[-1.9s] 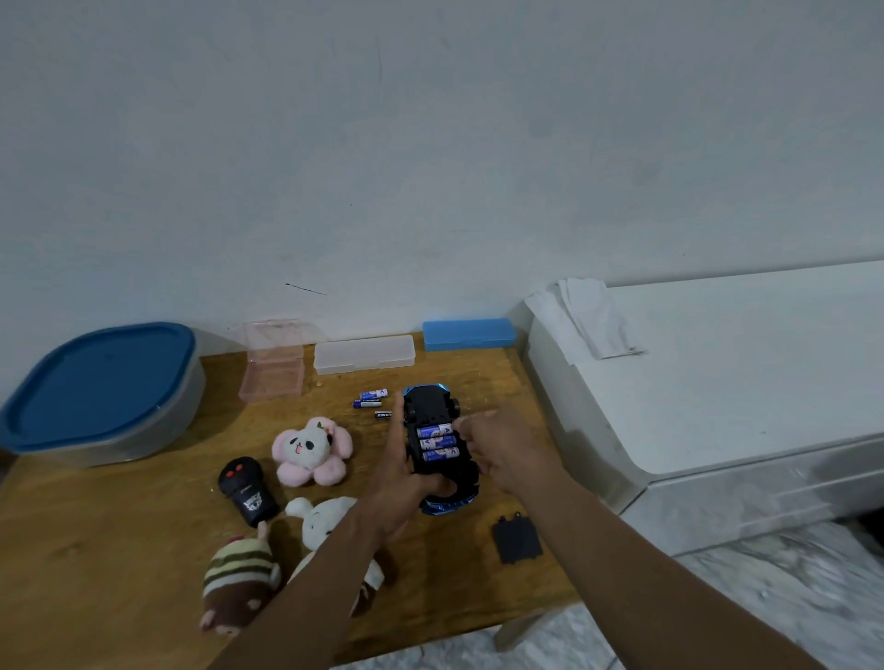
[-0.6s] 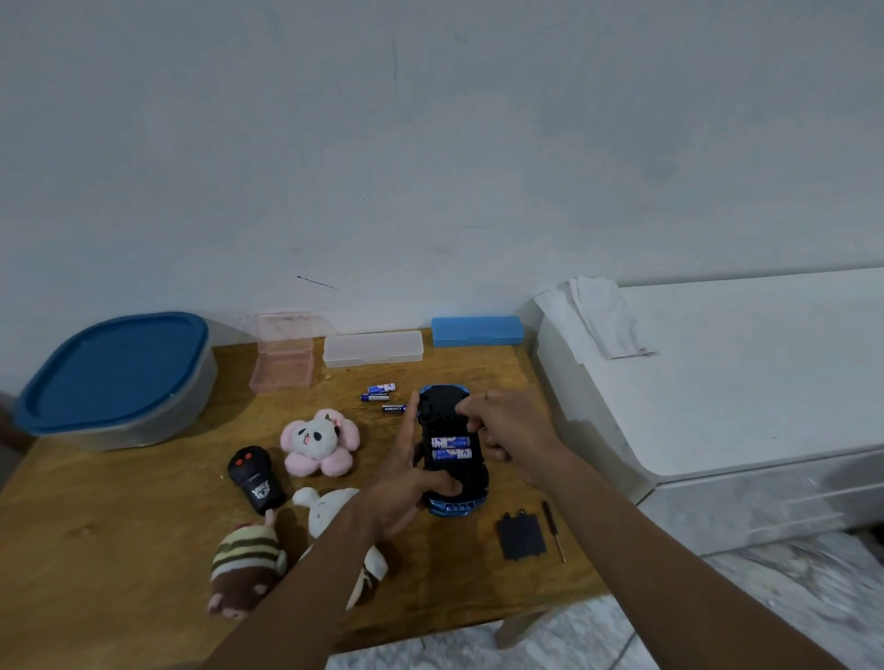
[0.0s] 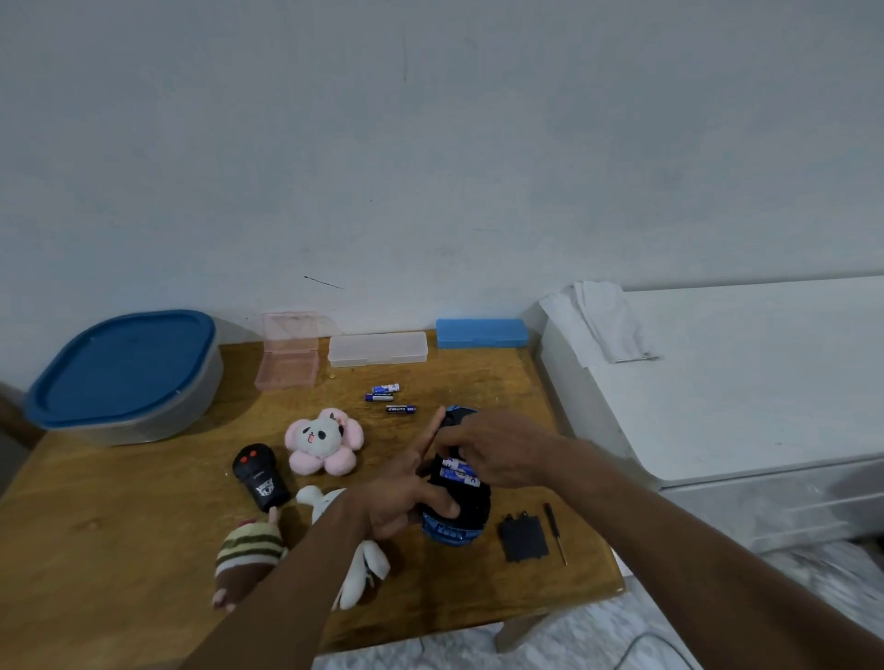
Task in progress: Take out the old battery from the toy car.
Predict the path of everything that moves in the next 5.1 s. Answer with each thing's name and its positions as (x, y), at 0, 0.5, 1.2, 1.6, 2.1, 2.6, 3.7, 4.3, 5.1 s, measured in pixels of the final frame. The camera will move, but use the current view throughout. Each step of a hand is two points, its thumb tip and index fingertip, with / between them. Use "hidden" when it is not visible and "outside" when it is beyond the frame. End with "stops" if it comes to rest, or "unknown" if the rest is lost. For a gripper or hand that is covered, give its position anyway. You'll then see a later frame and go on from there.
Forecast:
blue and black toy car: (456, 481) (450, 466) (462, 474) (458, 455) (449, 439) (444, 433) (463, 461) (454, 480) (451, 482)
blue and white battery: hidden hidden (489, 442) (505, 438) hidden hidden (487, 452) (533, 458) (541, 497)
blue and white battery: (459, 467) (446, 451) (457, 439) (495, 413) hidden hidden hidden (529, 452) (537, 484)
blue and white battery: (460, 477) (460, 477) (460, 477) (460, 477) (460, 477) (444, 435) (459, 469) (516, 442) (535, 477)
left hand: (452, 515)/(455, 414) (448, 501)/(452, 398) (460, 509)/(466, 409) (458, 500)/(442, 401) (460, 481)/(420, 384) (457, 474)/(414, 379) (465, 509)/(443, 404) (459, 529)/(435, 427) (470, 513)/(443, 440)
right hand: (454, 452)/(433, 449) (451, 444)/(434, 438) (460, 444)/(467, 438) (489, 390)/(489, 403) (470, 420)/(471, 440) (471, 420)/(471, 435) (464, 467)/(460, 461) (498, 418)/(485, 421) (502, 458)/(499, 459)

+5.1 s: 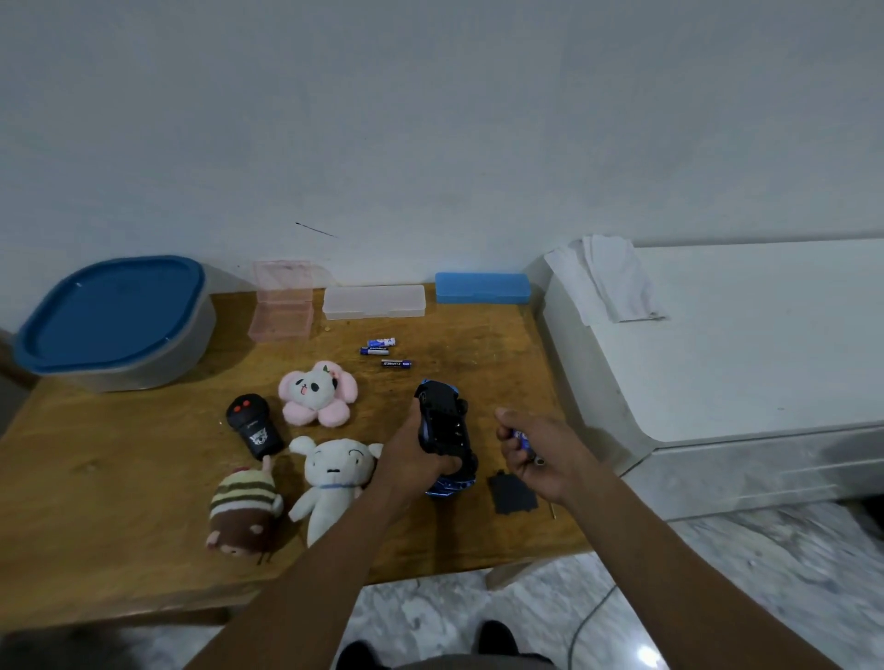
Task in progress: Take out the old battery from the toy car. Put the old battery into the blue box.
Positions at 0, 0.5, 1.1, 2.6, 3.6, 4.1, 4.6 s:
blue and black toy car: (445, 437) (439, 440) (422, 443) stops
blue and white battery: (532, 455) (501, 446) hidden (534, 297) (534, 293) (502, 275) (490, 280)
blue and white battery: (524, 445) (495, 437) hidden hidden hidden (499, 275) (485, 279)
blue and white battery: (519, 438) (466, 427) hidden hidden hidden (502, 219) (488, 223)
left hand: (460, 467)/(437, 396) (425, 457)/(418, 421) (424, 372)/(421, 333) (477, 280)/(482, 269) (480, 261)/(477, 266) stops
right hand: (494, 415)/(492, 416) (467, 408)/(469, 409) (514, 374)/(517, 382) (515, 291)/(521, 289) (516, 283)/(518, 292) (498, 276)/(493, 261) (500, 268)/(494, 262)

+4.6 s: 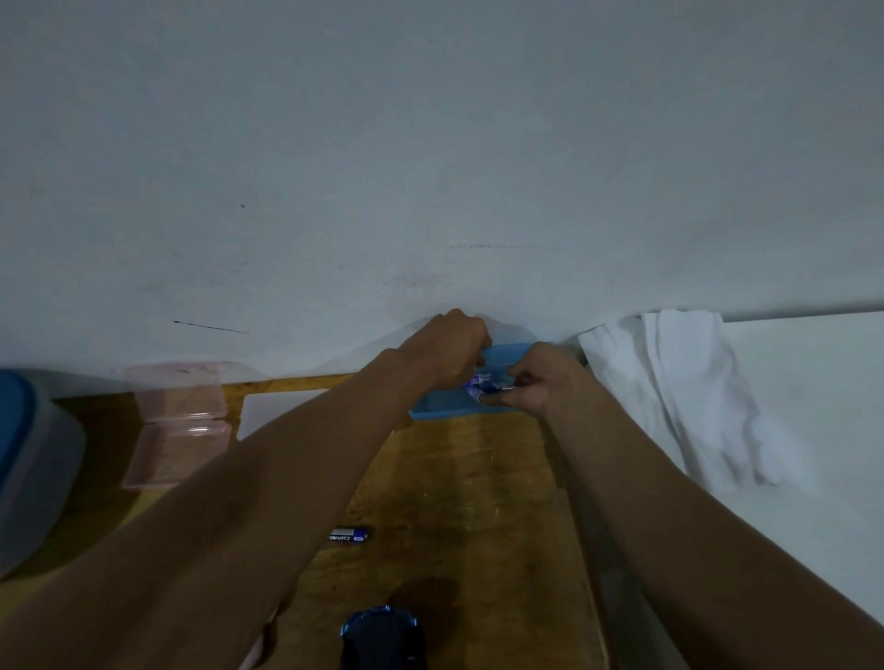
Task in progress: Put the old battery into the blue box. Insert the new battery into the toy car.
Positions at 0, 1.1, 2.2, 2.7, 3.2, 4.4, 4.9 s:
blue and black toy car: (383, 641) (383, 641) (383, 641) (383, 641) (383, 641) (352, 605) (271, 567)
blue plastic box: (470, 388) (487, 384) (481, 386) stops
left hand: (472, 357)/(478, 348) (481, 394)/(493, 366) (435, 414)/(449, 388) (440, 418)/(453, 375) (384, 627)/(363, 536) outside outside/(103, 615)
right hand: (508, 366)/(500, 357) (542, 387)/(553, 386) (536, 388)/(542, 393) (532, 396)/(547, 406) (448, 620)/(459, 534) outside outside/(235, 596)

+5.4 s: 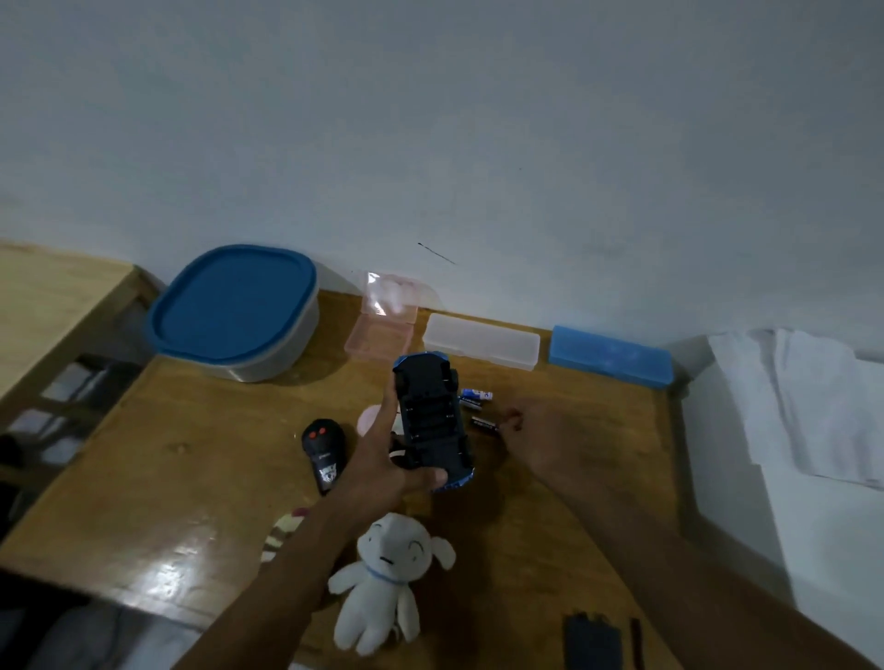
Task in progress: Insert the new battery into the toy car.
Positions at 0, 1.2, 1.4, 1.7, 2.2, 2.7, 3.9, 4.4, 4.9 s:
blue and black toy car: (432, 420) (461, 409) (475, 427) (474, 411) (476, 388) (448, 373) (424, 426) (437, 405) (454, 391)
dark blue battery: (483, 424) (490, 417) (473, 435) (451, 412) (457, 381) (416, 367) (362, 421) (426, 368) (426, 368)
left hand: (444, 474)/(395, 370) (436, 478)/(419, 361) (439, 505)/(423, 377) (438, 491)/(418, 366) (451, 465)/(430, 341) (402, 458)/(398, 335) (355, 494)/(366, 384) (395, 457)/(395, 359) (430, 418)/(429, 353)
right hand: (504, 418)/(498, 405) (508, 414)/(517, 406) (496, 429)/(500, 430) (473, 405)/(477, 408) (478, 375)/(484, 382) (420, 366)/(462, 360) (356, 413)/(392, 421) (473, 392)/(477, 387) (487, 382)/(483, 386)

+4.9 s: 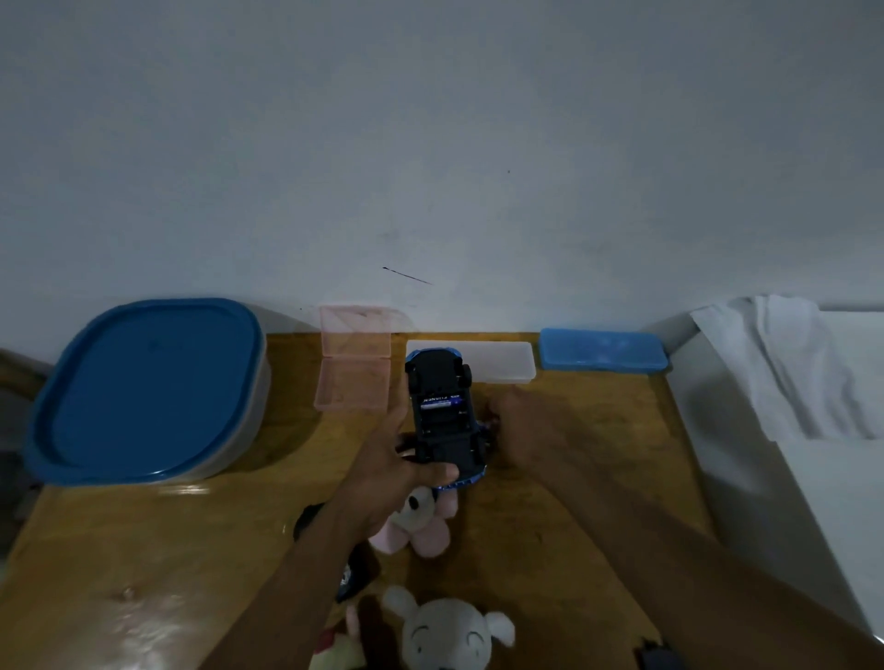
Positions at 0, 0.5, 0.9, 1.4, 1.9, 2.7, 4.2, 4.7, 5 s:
blue and black toy car: (445, 417) (429, 426) (458, 476) (482, 491) (509, 479) (441, 498) (413, 423) (413, 421) (421, 436)
white and blue battery: (488, 430) (499, 415) (535, 477) (555, 471) (484, 449) (425, 489) (423, 448) stops
dark blue battery: (473, 447) (473, 447) (473, 447) (473, 447) (473, 447) (473, 447) (473, 447) (469, 438) (490, 440)
left hand: (451, 479)/(425, 397) (441, 490)/(419, 407) (461, 555)/(429, 416) (480, 571)/(457, 417) (510, 543)/(494, 422) (440, 575)/(433, 443) (419, 481)/(405, 407) (419, 477)/(403, 399) (429, 505)/(406, 405)
right hand: (495, 414)/(491, 418) (513, 409)/(505, 397) (553, 469)/(551, 447) (564, 451)/(561, 430) (489, 447)/(470, 425) (450, 476)/(428, 450) (480, 440)/(479, 439) (467, 441)/(466, 435) (483, 435)/(477, 419)

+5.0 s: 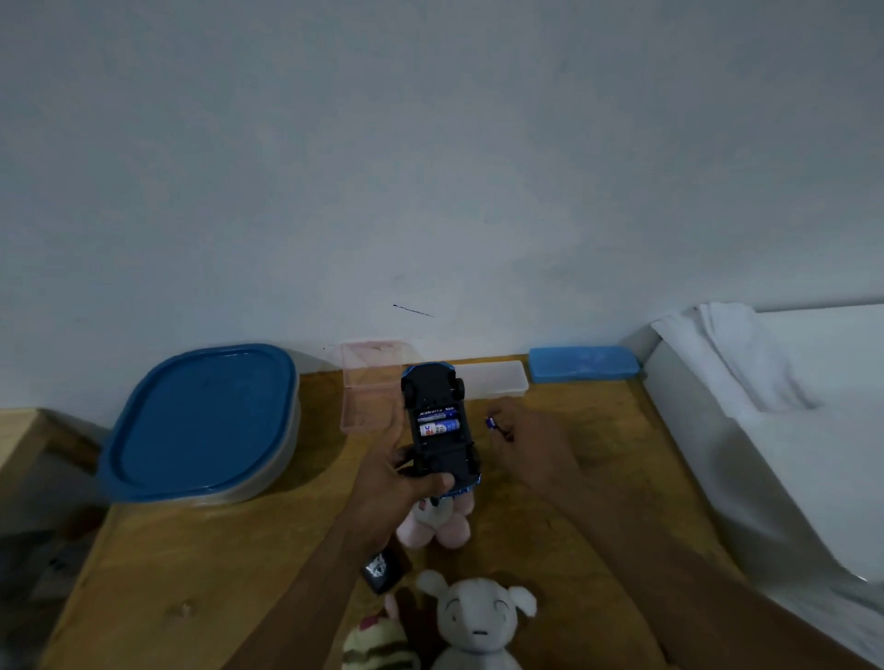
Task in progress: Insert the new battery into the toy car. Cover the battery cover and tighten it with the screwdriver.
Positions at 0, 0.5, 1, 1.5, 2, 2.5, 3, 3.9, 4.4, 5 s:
blue and black toy car: (439, 428) (461, 451) (457, 413) (445, 411) (447, 417) (452, 418) (444, 448) (434, 530) (602, 567) (614, 601)
dark blue battery: (496, 426) (506, 435) (471, 414) (448, 419) (446, 423) (448, 421) (441, 441) (617, 605) stops
black battery cover: (686, 652) (686, 652) (686, 652) (686, 652) (686, 652) (686, 652) (686, 652) (686, 652) (686, 652) (682, 633)
left hand: (451, 485)/(424, 405) (471, 511)/(428, 406) (474, 470)/(428, 372) (464, 468)/(428, 374) (460, 475)/(434, 383) (458, 478)/(434, 372) (453, 504)/(441, 405) (439, 592)/(407, 458) (614, 637)/(560, 492) (637, 668)/(567, 541)
right hand: (490, 427)/(483, 414) (511, 422)/(522, 417) (483, 394)/(492, 397) (467, 401)/(471, 403) (462, 421)/(473, 421) (461, 426)/(486, 420) (454, 447)/(478, 404) (458, 509)/(463, 487) (682, 574)/(678, 562) (713, 662)/(683, 592)

